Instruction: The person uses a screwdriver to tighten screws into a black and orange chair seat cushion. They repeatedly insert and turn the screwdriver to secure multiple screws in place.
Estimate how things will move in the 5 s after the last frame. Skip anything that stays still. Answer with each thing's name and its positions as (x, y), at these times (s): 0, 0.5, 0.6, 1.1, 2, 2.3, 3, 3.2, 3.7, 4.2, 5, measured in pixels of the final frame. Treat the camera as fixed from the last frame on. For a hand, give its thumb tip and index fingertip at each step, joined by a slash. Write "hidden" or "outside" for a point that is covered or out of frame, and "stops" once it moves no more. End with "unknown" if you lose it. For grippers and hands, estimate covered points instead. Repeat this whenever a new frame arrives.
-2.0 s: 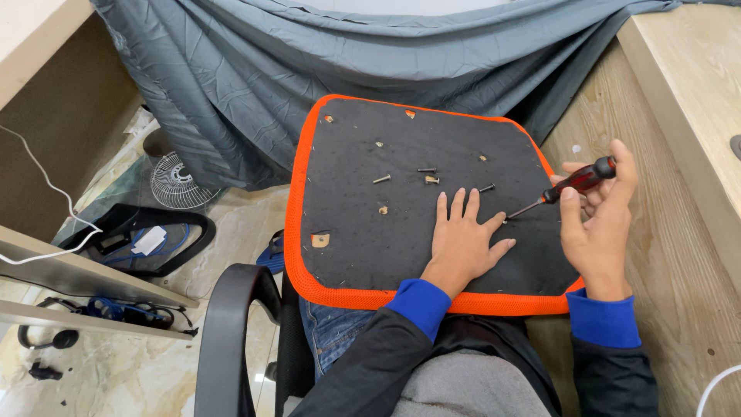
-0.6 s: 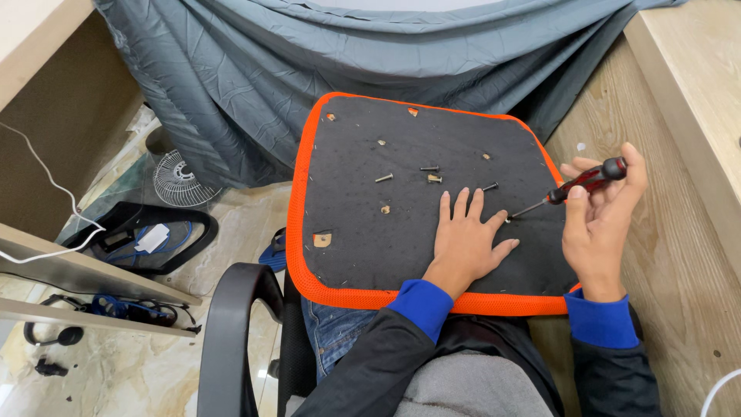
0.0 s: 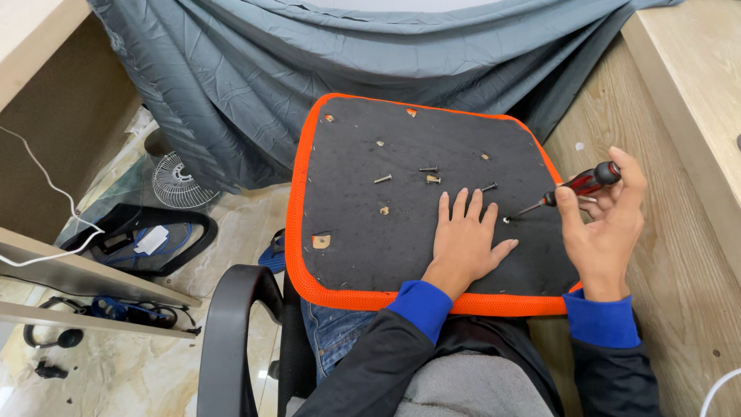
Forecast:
red and black screwdriver: (573, 188) (576, 189) (574, 189) (576, 192) (580, 190) (578, 189) (573, 188) (575, 188) (574, 190) (578, 186) (595, 196)
right hand: (567, 189)/(617, 150) (581, 189)/(622, 157) (578, 189)/(616, 156) (574, 188)/(619, 149) (592, 190)/(632, 154) (580, 188)/(623, 151) (577, 186)/(615, 151) (573, 187)/(618, 154) (574, 187)/(620, 151) (582, 190)/(622, 153) (611, 185)/(657, 168)

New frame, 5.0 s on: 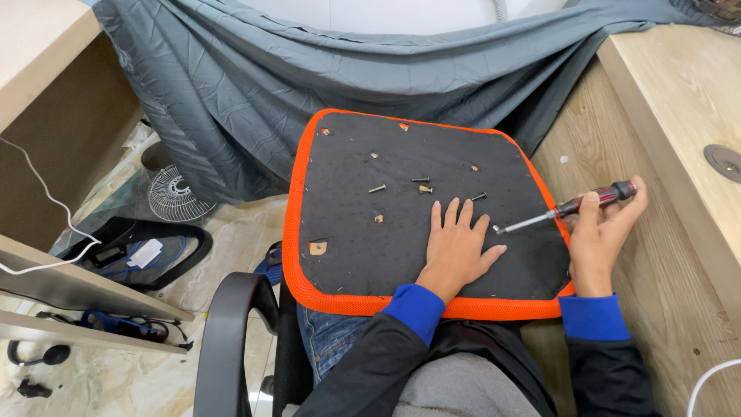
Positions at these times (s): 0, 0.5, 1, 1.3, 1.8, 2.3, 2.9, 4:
red and black screwdriver: (575, 205) (554, 211) (550, 216) (550, 216) (561, 223) (553, 230) (544, 230) hidden
left hand: (502, 249)/(484, 215) (461, 204)/(445, 173) (384, 189)/(345, 156) (364, 194)/(313, 154) (350, 209)/(303, 164) (354, 211)/(299, 167) (477, 211)/(473, 186) (486, 187)/(490, 184)
right hand: (589, 195)/(630, 179) (533, 197)/(551, 186) (524, 206)/(537, 195) (524, 208)/(537, 194) (534, 218)/(547, 199) (524, 225)/(540, 205) (521, 219)/(544, 201) (486, 224)/(497, 202)

